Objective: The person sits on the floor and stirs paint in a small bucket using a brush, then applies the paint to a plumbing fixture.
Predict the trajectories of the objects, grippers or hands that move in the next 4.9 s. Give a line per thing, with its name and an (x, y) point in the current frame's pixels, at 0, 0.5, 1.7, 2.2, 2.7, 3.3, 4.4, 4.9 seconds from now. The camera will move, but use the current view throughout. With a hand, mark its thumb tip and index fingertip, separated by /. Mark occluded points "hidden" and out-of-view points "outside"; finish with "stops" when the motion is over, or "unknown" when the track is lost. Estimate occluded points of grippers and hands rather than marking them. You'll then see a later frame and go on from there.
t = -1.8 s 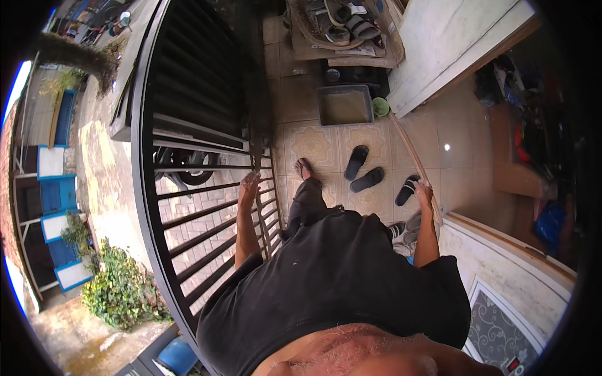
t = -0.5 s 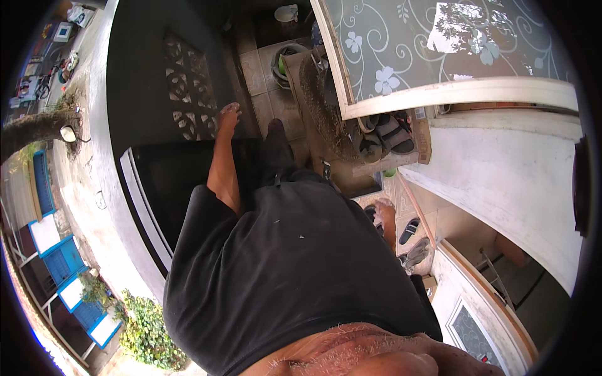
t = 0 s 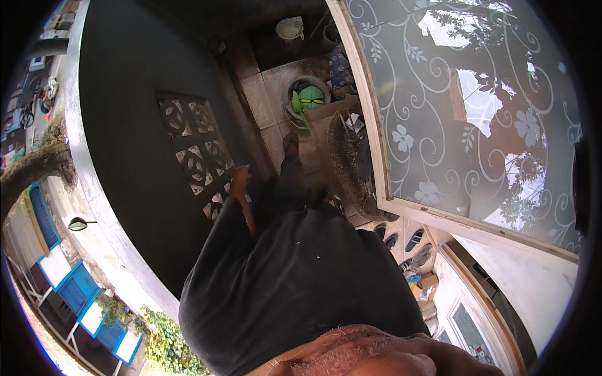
left hand: (249, 165)/(247, 166) (227, 134)/(229, 134) (210, 50)/(211, 51) (253, 26)/(253, 26) (261, 24)/(259, 24) (301, 31)/(301, 32) (292, 14)/(295, 12) (288, 12)/(291, 10)
right hand: (376, 250)/(376, 245) (370, 214)/(367, 207) (278, 20)/(280, 18) (297, 33)/(298, 34) (295, 37)/(297, 37) (294, 38)/(295, 38) (292, 36)/(293, 36) (295, 34)/(296, 33)

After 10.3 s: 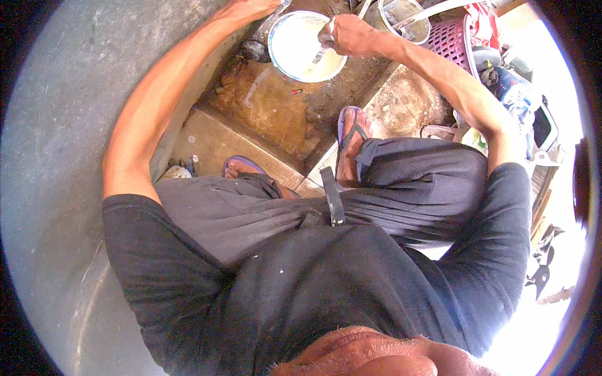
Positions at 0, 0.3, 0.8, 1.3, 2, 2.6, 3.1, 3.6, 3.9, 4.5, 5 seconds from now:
wooden-handled paintbrush: (282, 7) (280, 7) (278, 8) (281, 6) (276, 7) (277, 7) (282, 7) outside outside outside outside
thin metal stirring tool: (322, 52) (334, 25) (311, 25) (310, 46) (319, 32) (320, 50) (322, 51) (299, 43) (307, 47) (322, 56) (307, 56)
right hand: (334, 40)/(329, 36) (350, 17)/(353, 15) (331, 28)/(329, 23) (326, 44)/(322, 40) (329, 38)/(324, 35) (330, 51)/(327, 48) (328, 53)/(324, 46) (310, 51)/(310, 46) (321, 41)/(322, 36) (332, 50)/(332, 47) (319, 50)/(318, 47)

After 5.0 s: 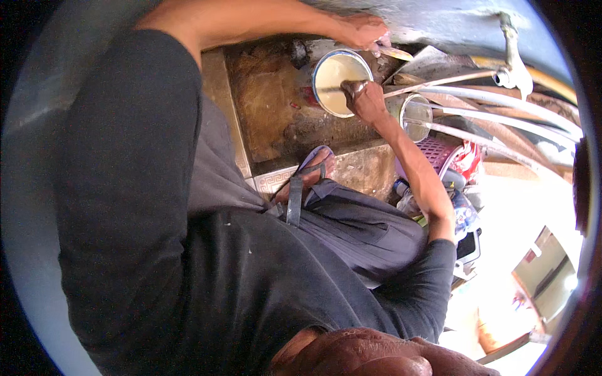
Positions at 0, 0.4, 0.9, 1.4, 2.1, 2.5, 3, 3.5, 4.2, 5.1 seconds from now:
wooden-handled paintbrush: (391, 52) (372, 42) (384, 43) (382, 40) (381, 42) (387, 48) (394, 58) stops
thin metal stirring tool: (337, 89) (345, 79) (345, 75) (348, 67) (357, 75) (361, 70) (363, 79) (362, 85) (340, 89) (341, 98)
right hand: (349, 93)/(350, 91) (345, 91)/(349, 85) (345, 87)/(347, 84) (345, 81)/(349, 78) (356, 88)/(358, 82) (358, 82)/(362, 78) (366, 90)/(366, 88) (365, 94)/(365, 92) (353, 94)/(352, 93) (355, 100)/(355, 98)

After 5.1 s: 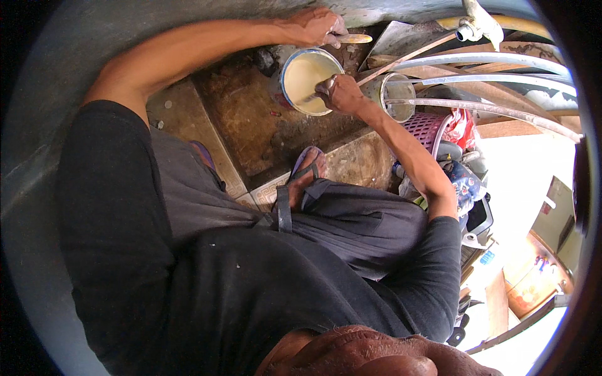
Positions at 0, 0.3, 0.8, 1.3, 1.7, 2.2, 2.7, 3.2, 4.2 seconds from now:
wooden-handled paintbrush: (348, 39) (347, 36) (347, 36) (352, 38) (345, 34) (351, 36) (349, 35) (341, 26) (346, 28)
thin metal stirring tool: (312, 96) (331, 73) (330, 74) (309, 99) (322, 74) (325, 91) (324, 91) (320, 84) hidden
left hand: (336, 42)/(343, 31) (333, 41)/(340, 30) (333, 38)/(340, 29) (338, 41)/(346, 31) (332, 41)/(338, 29) (337, 43)/(343, 32) (337, 43)/(342, 30) (342, 31)/(343, 21) (342, 35)/(339, 26)
right hand: (326, 93)/(326, 92) (334, 83)/(334, 80) (331, 76)/(332, 75) (323, 104)/(320, 101) (330, 75)/(330, 74) (338, 88)/(337, 86) (338, 87)/(335, 82) (325, 81)/(325, 74) (327, 83)/(330, 80)

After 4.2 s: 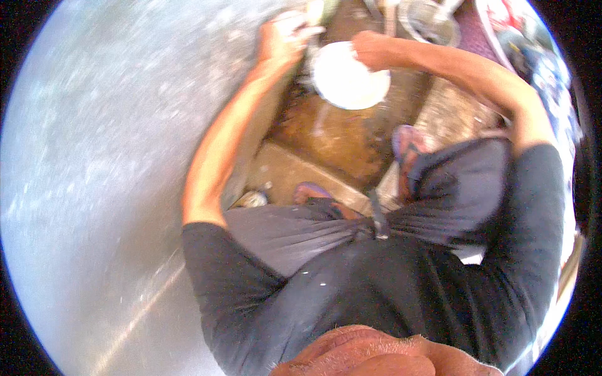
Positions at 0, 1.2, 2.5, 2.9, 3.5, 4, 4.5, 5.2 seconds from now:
wooden-handled paintbrush: (312, 23) (312, 33) stops
thin metal stirring tool: hidden (339, 58) (349, 46) (345, 60) (350, 46) (352, 48) (356, 47) (341, 54)
right hand: (363, 67)/(363, 62) (348, 68)/(350, 63) (357, 55)/(356, 51) (358, 65)/(355, 61) (359, 54)/(357, 50) (361, 56)/(358, 51) (362, 52)/(359, 48) (350, 62)/(346, 56)

